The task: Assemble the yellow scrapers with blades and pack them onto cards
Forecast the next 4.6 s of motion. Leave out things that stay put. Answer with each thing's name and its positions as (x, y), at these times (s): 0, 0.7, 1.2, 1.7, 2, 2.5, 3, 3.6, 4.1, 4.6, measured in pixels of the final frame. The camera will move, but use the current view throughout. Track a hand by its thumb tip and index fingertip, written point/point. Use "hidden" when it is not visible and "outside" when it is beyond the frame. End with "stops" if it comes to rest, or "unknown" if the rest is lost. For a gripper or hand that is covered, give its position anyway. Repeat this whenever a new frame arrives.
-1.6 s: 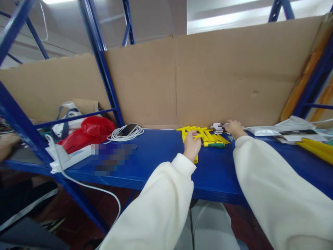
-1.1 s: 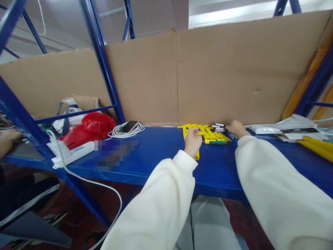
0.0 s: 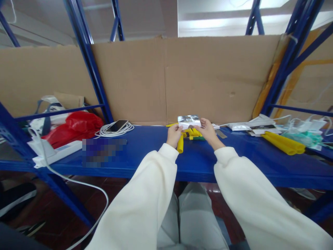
yellow scraper: (181, 143) (181, 143) (181, 143) (182, 142) (179, 133) (165, 131) (173, 128) (181, 130) (190, 135) (193, 140)
black and white packaging card: (189, 122) (185, 122) (186, 122) (190, 125) (192, 118) (192, 123) (184, 136) (184, 129) (183, 127) (185, 127)
left hand: (184, 126)/(184, 127) (178, 123)/(178, 125) (177, 126)/(177, 126) (184, 135)/(183, 130) (176, 129)/(176, 126) (164, 127)/(163, 126) (174, 126)/(175, 125) (172, 125)/(173, 124) (178, 126)/(180, 126) (183, 126)/(182, 127)
right hand: (192, 125)/(196, 119) (190, 127)/(193, 132) (190, 126)/(191, 129) (194, 123)/(195, 127) (197, 121)/(199, 125) (199, 118)/(203, 125) (189, 128)/(192, 132) (192, 124)/(195, 128) (190, 126)/(191, 128) (191, 127)/(192, 128)

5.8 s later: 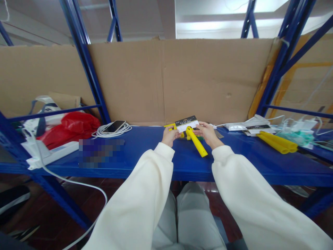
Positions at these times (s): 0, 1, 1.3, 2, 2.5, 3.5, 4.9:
yellow scraper: (195, 140) (192, 141) (194, 142) (187, 143) (187, 141) (192, 143) (272, 139)
black and white packaging card: (187, 124) (185, 125) (186, 125) (188, 126) (190, 125) (185, 127) (253, 130)
left hand: (180, 130)/(175, 125) (178, 129)/(175, 124) (178, 129)/(176, 125) (180, 127)/(175, 125) (188, 130)/(184, 128) (190, 135)/(184, 125) (186, 137)/(186, 128)
right hand: (195, 125)/(196, 123) (192, 127)/(192, 122) (192, 127)/(192, 122) (191, 128)/(197, 125) (193, 125)/(198, 121) (191, 125)/(195, 123) (252, 135)/(248, 133)

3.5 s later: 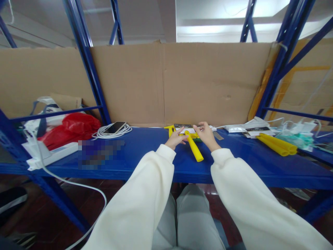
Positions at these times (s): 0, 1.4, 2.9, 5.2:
yellow scraper: (193, 144) (272, 141) (259, 143) (259, 143)
black and white packaging card: (185, 128) (253, 132) (247, 132) (247, 132)
yellow scraper: hidden (170, 131) (165, 130) (176, 141)
left hand: (190, 137)/(184, 127) (186, 139)/(186, 130) (172, 130)/(171, 131) (185, 138)/(181, 137)
right hand: (191, 127)/(195, 124) (252, 137)/(248, 135) (197, 137)/(194, 138) (217, 136)/(222, 135)

